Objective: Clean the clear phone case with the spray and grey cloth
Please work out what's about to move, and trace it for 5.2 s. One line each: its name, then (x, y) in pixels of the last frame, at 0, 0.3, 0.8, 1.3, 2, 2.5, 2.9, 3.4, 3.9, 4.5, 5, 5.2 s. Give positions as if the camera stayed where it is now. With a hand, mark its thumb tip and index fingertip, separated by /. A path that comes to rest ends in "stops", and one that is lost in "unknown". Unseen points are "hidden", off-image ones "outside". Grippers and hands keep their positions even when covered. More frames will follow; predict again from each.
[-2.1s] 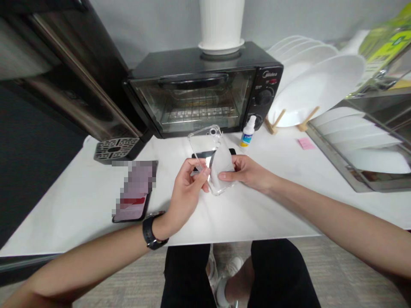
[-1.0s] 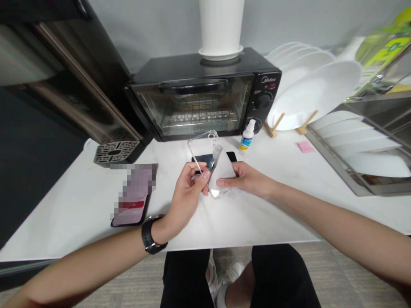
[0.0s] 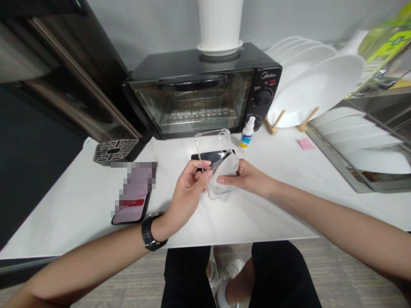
clear phone case: (215, 163) (216, 165) (218, 167) (218, 167) (217, 166) (218, 165) (218, 170) (217, 170) (207, 188) (212, 186) (208, 182) (203, 182)
grey cloth: (224, 174) (225, 174) (229, 174) (226, 175) (228, 174) (225, 173) (227, 173) (229, 177) (224, 191) (229, 182) (228, 181) (221, 180)
left hand: (211, 175)/(213, 167) (211, 177)/(214, 168) (211, 176)/(214, 167) (212, 176)/(215, 172) (213, 177)/(220, 174) (209, 176)/(217, 170) (211, 177)/(219, 172) (211, 177)/(218, 169) (204, 172)/(218, 163) (201, 171)/(219, 165) (204, 174)/(208, 153) (203, 175)/(200, 152)
right hand: (225, 179)/(217, 177) (225, 182)/(217, 179) (225, 177)/(218, 181) (224, 183)/(217, 183) (223, 175)/(218, 182) (225, 180)/(218, 178) (224, 181)/(219, 186) (226, 178)/(220, 181) (224, 206)/(220, 202) (224, 183)/(224, 190) (224, 177)/(217, 182) (222, 178)/(218, 179)

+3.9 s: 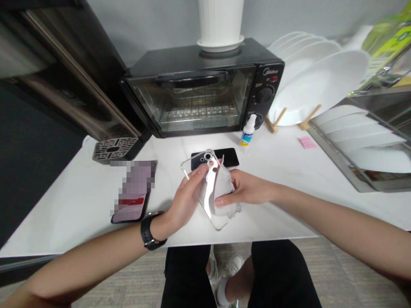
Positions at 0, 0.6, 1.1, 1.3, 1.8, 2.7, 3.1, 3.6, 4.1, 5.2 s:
clear phone case: (207, 187) (211, 185) (208, 180) (203, 181) (195, 172) (195, 171) (196, 171) (202, 172) (191, 165) (225, 174)
grey cloth: (224, 190) (229, 181) (227, 179) (221, 178) (225, 169) (226, 166) (227, 165) (222, 168) (219, 172) (235, 164)
left hand: (204, 170)/(218, 162) (200, 169)/(219, 163) (203, 172)/(208, 152) (202, 174)/(200, 150) (187, 171)/(177, 151) (192, 173)/(177, 152) (192, 174)/(179, 152) (198, 179)/(184, 152) (189, 168)/(172, 149) (238, 221)/(217, 186)
right hand: (224, 205)/(220, 201) (224, 181)/(224, 189) (224, 176)/(217, 181) (222, 177)/(218, 177) (226, 172)/(221, 172) unknown

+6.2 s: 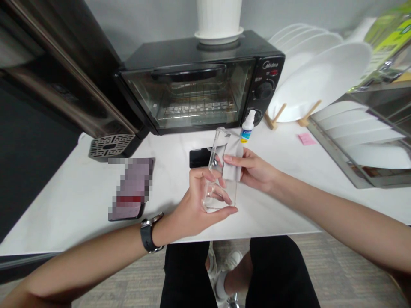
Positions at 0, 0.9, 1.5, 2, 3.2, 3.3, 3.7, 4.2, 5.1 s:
clear phone case: (222, 171) (203, 167) (204, 163) (199, 161) (204, 173) (205, 173) (215, 182) (215, 193) (221, 177)
grey cloth: (231, 158) (227, 165) (227, 170) (229, 164) (222, 168) (225, 169) (229, 149) (220, 184) (230, 162)
left hand: (233, 217)/(215, 185) (190, 167)/(173, 146) (186, 161)/(182, 148) (196, 165)/(191, 151) (202, 168)/(197, 147) (203, 168)/(197, 146) (215, 177)/(212, 155) (211, 173)/(216, 163) (221, 188)/(222, 167)
right hand: (231, 160)/(226, 156) (228, 170)/(221, 167) (226, 171)/(218, 167) (233, 161)/(225, 151) (227, 174)/(218, 162) (233, 175)/(222, 161) (233, 184)/(220, 164) (222, 197)/(202, 166) (233, 157)/(228, 165)

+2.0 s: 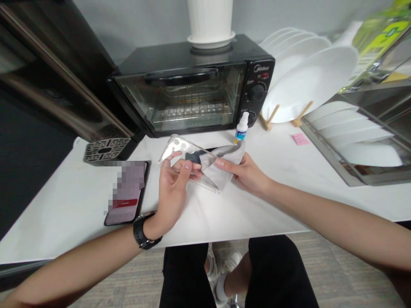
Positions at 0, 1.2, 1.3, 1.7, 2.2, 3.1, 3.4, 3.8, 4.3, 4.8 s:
clear phone case: (193, 164) (198, 176) (199, 176) (210, 184) (209, 195) (215, 179) (218, 184) (215, 182) (220, 189) (216, 182)
grey cloth: (222, 166) (215, 170) (218, 171) (221, 152) (213, 186) (223, 164) (222, 165) (218, 161) (224, 171) (219, 166)
left hand: (190, 168)/(185, 154) (196, 171)/(191, 149) (197, 171)/(191, 149) (209, 179)/(205, 158) (205, 175)/(210, 165) (215, 190)/(216, 169) (217, 193)/(216, 171) (213, 188)/(208, 165) (219, 195)/(215, 169) (214, 189)/(207, 164)
right hand: (226, 163)/(218, 153) (220, 176)/(211, 164) (226, 177)/(215, 163) (225, 186)/(212, 167) (215, 199)/(195, 169) (226, 159)/(222, 167) (225, 156)/(222, 170) (226, 154)/(221, 148) (225, 157)/(224, 163) (224, 154)/(222, 145)

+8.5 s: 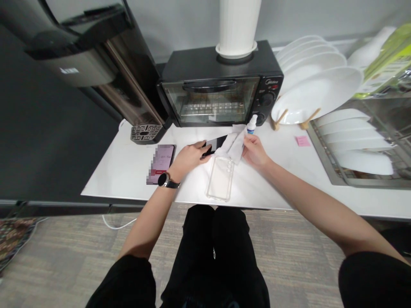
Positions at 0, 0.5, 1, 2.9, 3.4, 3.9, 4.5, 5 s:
grey cloth: (234, 144) (239, 141) (221, 152) (221, 149) (227, 146) (220, 152) (214, 159) (213, 159)
pink-backed smartphone with dark screen: (215, 145) (209, 138) (213, 138) (224, 160) (222, 160) (223, 161) (221, 144) (223, 145)
left hand: (211, 157)/(212, 146) (198, 138)/(197, 140) (209, 132)/(215, 137) (223, 165)/(228, 149) (219, 151)/(224, 149) (217, 144)/(228, 140) (204, 142)/(218, 141) (205, 142)/(222, 143)
right hand: (245, 137)/(238, 142) (251, 135)/(249, 143) (224, 163)/(214, 152) (225, 156)/(221, 135) (224, 157)/(222, 135) (222, 160)/(219, 138) (221, 167)/(213, 147) (221, 165)/(213, 146)

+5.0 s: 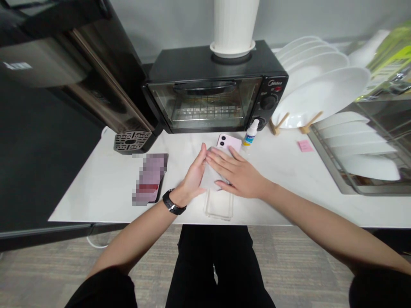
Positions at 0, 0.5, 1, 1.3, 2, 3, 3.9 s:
grey cloth: (214, 174) (217, 167) (220, 163) (219, 160) (224, 155) (222, 157) (231, 164)
pink-backed smartphone with dark screen: (224, 155) (223, 166) (224, 173) (221, 160) (221, 169) (220, 170) (219, 177)
left hand: (203, 153)/(222, 153) (208, 152)/(227, 151) (212, 152)/(231, 150) (201, 149)/(223, 148) (206, 151)/(226, 150) (204, 150)/(225, 150) (213, 157)/(235, 178)
right hand: (222, 180)/(212, 158) (224, 177)/(216, 153) (224, 174)/(220, 148) (225, 174)/(221, 148) (229, 165)/(229, 138) (228, 167)/(224, 142) (236, 165)/(228, 156)

